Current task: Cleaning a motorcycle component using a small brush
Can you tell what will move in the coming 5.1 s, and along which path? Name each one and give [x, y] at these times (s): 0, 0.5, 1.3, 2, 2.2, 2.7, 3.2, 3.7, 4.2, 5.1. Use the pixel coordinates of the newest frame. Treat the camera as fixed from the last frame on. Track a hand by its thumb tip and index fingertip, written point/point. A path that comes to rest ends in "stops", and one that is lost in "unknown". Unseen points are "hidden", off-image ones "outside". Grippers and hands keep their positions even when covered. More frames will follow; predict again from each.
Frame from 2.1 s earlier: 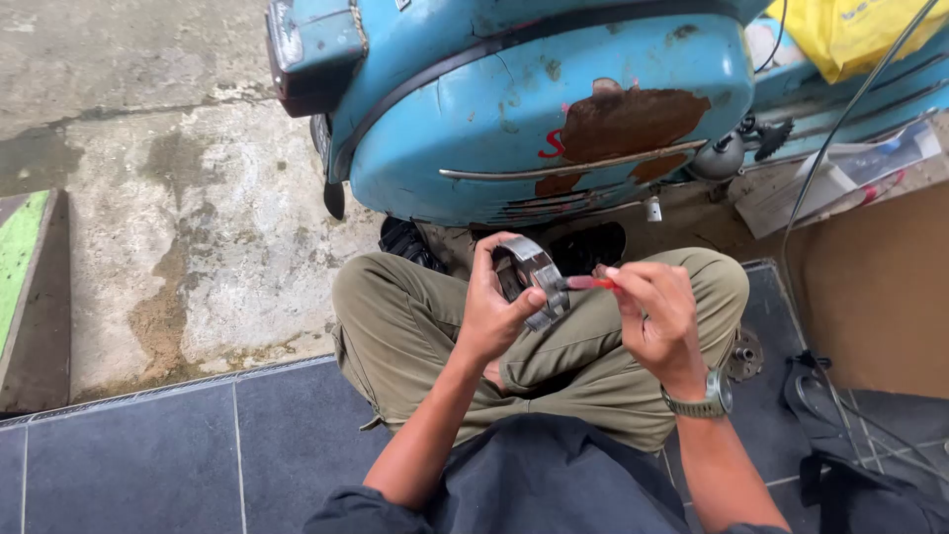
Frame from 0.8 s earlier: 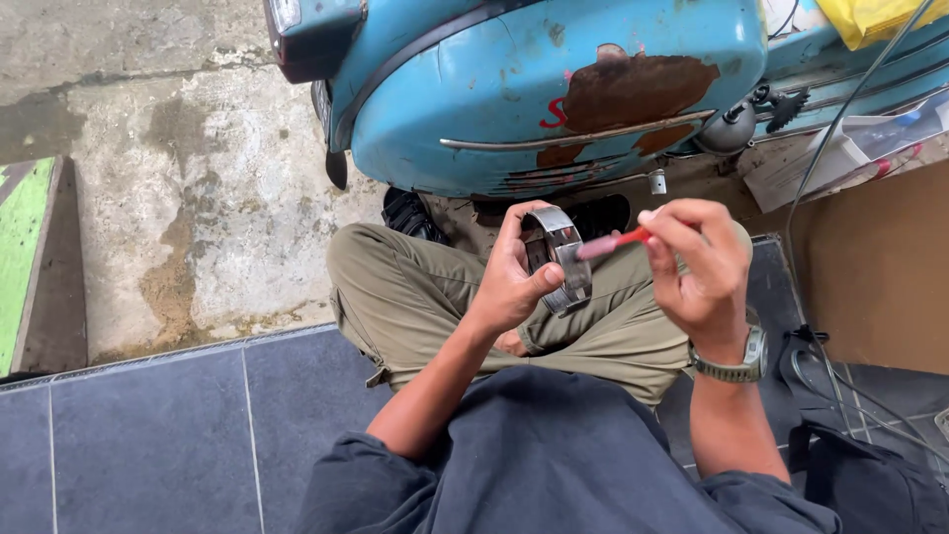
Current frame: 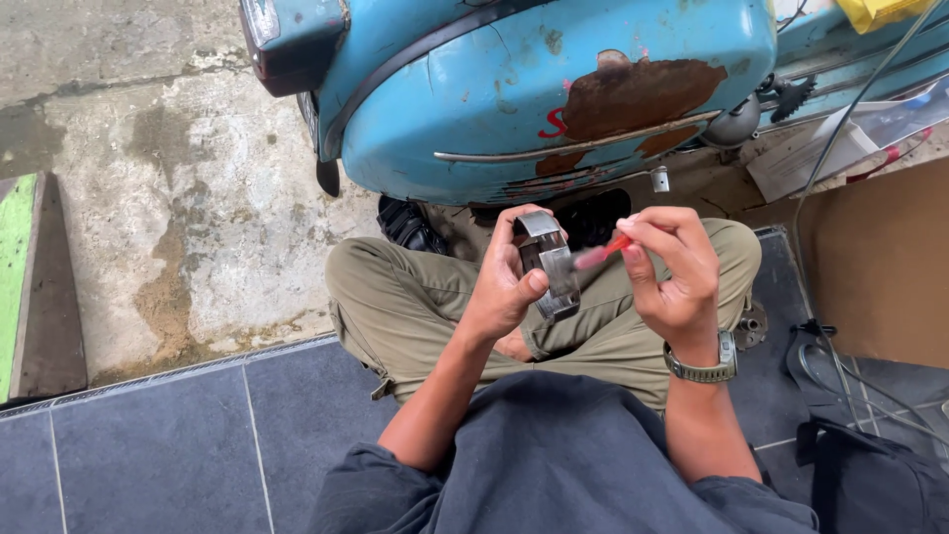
small red brush: [605, 251] [592, 261] [588, 255] [591, 246] [590, 256] [599, 247] [602, 247] [594, 267] [601, 255] [597, 248]
left hand: [544, 275]/[545, 208] [539, 277]/[544, 214] [544, 309]/[541, 214] [551, 294]/[535, 207] [553, 296]/[539, 207] [550, 293]/[543, 199] [557, 301]/[549, 199] stops
right hand: [630, 244]/[622, 224] [611, 249]/[603, 231] [606, 242]/[599, 225] [610, 236]/[602, 219] [608, 242]/[600, 225] [619, 235]/[611, 218] [622, 237]/[616, 218] [610, 253]/[605, 233] [618, 246]/[613, 225] [617, 240]/[608, 222]

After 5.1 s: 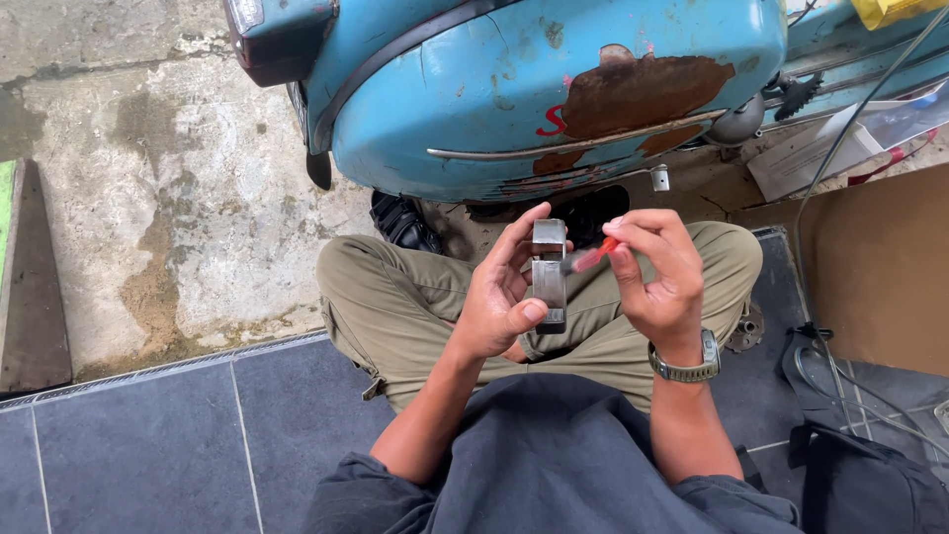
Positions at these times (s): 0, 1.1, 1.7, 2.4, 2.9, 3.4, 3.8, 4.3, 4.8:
silver perforated clutch basket: [549, 274] [544, 276] [544, 280] [552, 244] [567, 217] [561, 235] [549, 260] [545, 278] [549, 275]
small red brush: [596, 254] [583, 267] [584, 272] [598, 240] [619, 210] [608, 235] [596, 248] [593, 262] [590, 274]
left hand: [546, 313]/[544, 209] [530, 306]/[545, 210] [528, 310]/[546, 213] [535, 293]/[553, 171] [544, 275]/[567, 132] [537, 277]/[562, 156] [530, 307]/[552, 189] [529, 323]/[550, 208] [532, 320]/[553, 212]
right hand: [617, 246]/[608, 227] [596, 256]/[591, 236] [596, 263]/[591, 240] [613, 229]/[606, 203] [632, 213]/[630, 185] [626, 235]/[617, 214] [608, 247]/[608, 227] [604, 260]/[604, 238] [601, 268]/[600, 245]

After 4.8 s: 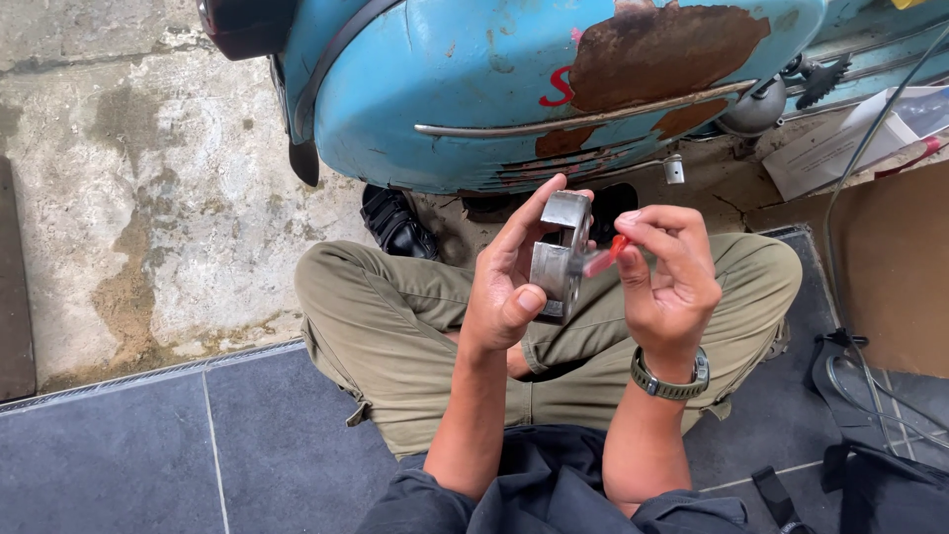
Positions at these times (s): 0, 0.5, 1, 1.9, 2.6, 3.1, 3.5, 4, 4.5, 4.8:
small red brush: [608, 257] [605, 258] [611, 245] [608, 243] [599, 255] [614, 238] [601, 253] [601, 236] stops
left hand: [539, 308]/[562, 182] [532, 313]/[556, 184] [532, 313]/[554, 185] [531, 304]/[552, 182] [530, 300]/[551, 180] [534, 301]/[557, 183] [530, 297]/[556, 182] [518, 293]/[551, 183] [514, 287]/[557, 183] [507, 285]/[558, 185]
right hand: [621, 249]/[620, 222] [618, 250]/[619, 223] [627, 241]/[625, 216] [619, 239]/[615, 217] [606, 245]/[614, 226] [627, 234]/[635, 221] [614, 242]/[622, 227] [614, 230]/[619, 217] stops

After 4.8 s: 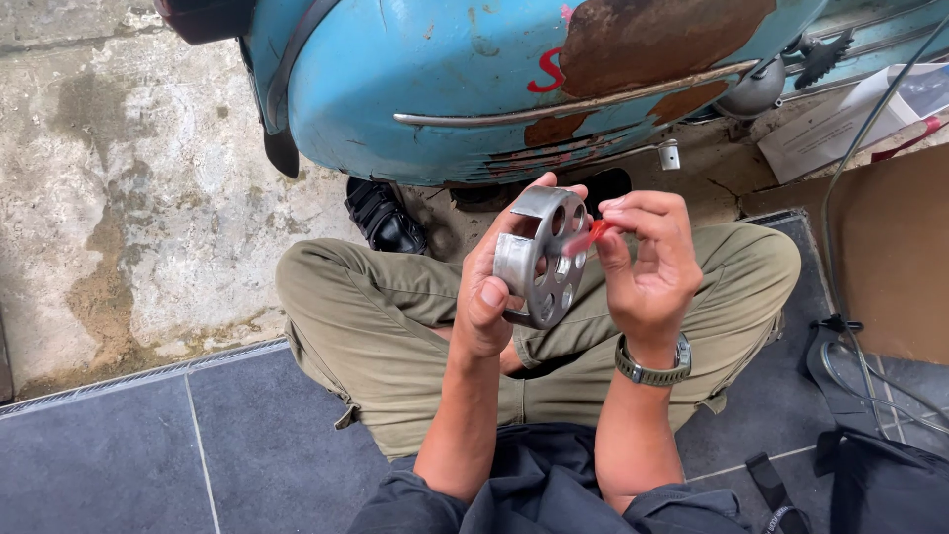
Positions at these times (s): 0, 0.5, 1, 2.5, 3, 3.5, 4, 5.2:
small red brush: [589, 236] [588, 232] [597, 224] [604, 225] [610, 227] [621, 218] stops
left hand: [494, 294]/[548, 179] [492, 290]/[547, 177] [483, 283]/[548, 180] [465, 274]/[556, 182] [469, 279]/[565, 181] [474, 274]/[571, 188] [478, 283]/[571, 191] [489, 303]/[563, 199]
right hand: [603, 230]/[609, 213] [604, 228]/[612, 212] [614, 223]/[625, 207] [622, 226]/[632, 210] [630, 226]/[640, 210] [635, 222]/[646, 207] stops

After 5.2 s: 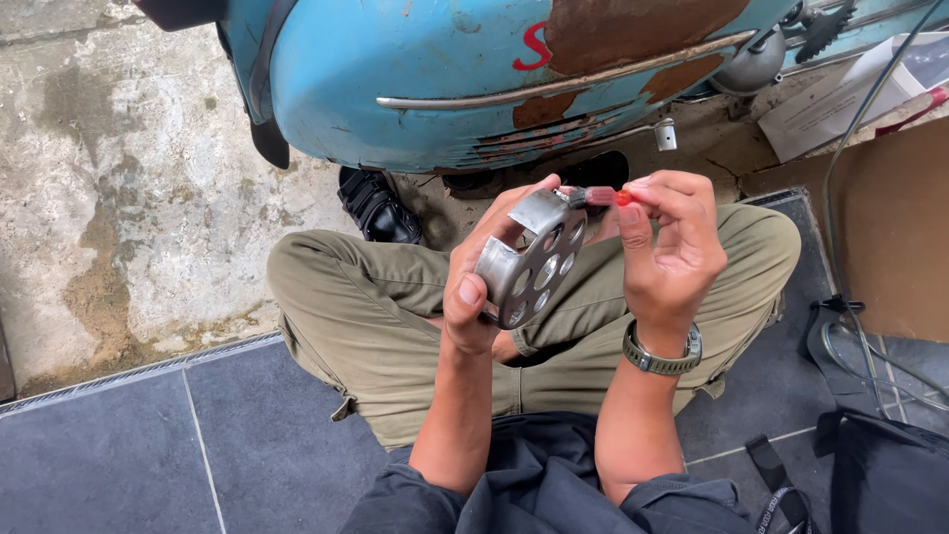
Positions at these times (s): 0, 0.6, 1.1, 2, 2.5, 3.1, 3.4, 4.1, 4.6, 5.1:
silver perforated clutch basket: [532, 258] [542, 263] [538, 257] [546, 254] [542, 256] [518, 250] [506, 246] [498, 226] [501, 220] [494, 216]
small red brush: [611, 197] [611, 196] [609, 208] [609, 214] [615, 203] [602, 207] [601, 215] [589, 226] [585, 219] [586, 213]
left hand: [474, 291]/[551, 183] [490, 311]/[554, 191] [492, 304]/[555, 184] [504, 292]/[562, 180] [496, 289]/[552, 180] [435, 243]/[527, 158] [422, 227]/[507, 157] [415, 218]/[485, 152] [411, 216]/[480, 180] [398, 207]/[469, 189]
right hand: [629, 200]/[636, 189] [627, 201]/[636, 188] [625, 209]/[628, 195] [625, 211]/[630, 198] [635, 207]/[642, 194] [620, 207]/[628, 193] [628, 212]/[628, 199] [616, 218]/[620, 207] [611, 214]/[615, 202] [612, 211]/[618, 200]

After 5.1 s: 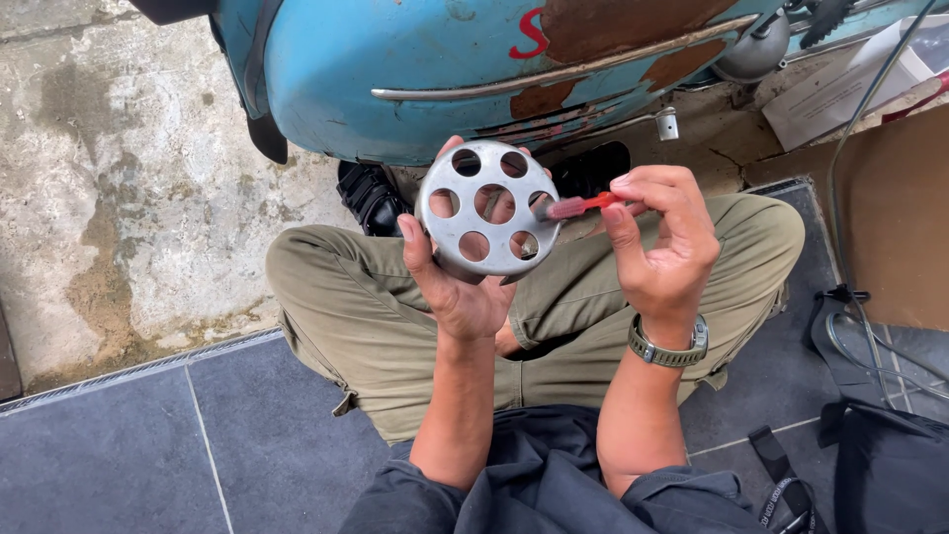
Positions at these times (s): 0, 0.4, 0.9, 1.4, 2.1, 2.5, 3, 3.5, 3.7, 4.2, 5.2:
small red brush: [584, 205] [580, 222] [579, 220] [574, 215] [575, 222] [580, 208] [572, 218] [574, 199] [572, 197] [575, 214] [583, 205]
left hand: [391, 200]/[463, 181] [394, 202]/[466, 186] [396, 226]/[454, 143] [383, 213]/[455, 177] [385, 225]/[442, 131] [405, 226]/[441, 136] [436, 235]/[426, 145] [445, 226]/[414, 144] [442, 228]/[419, 145] [441, 225]/[418, 138] [454, 251]/[435, 140]
right hand: [610, 203]/[617, 191] [600, 211]/[608, 198] [606, 212]/[611, 201] [595, 209]/[604, 196] [593, 212]/[601, 203] [605, 204]/[610, 194] [590, 210]/[598, 198] [600, 197]/[606, 187] [594, 197]/[602, 187] [593, 209]/[597, 194] [600, 205]/[605, 196]

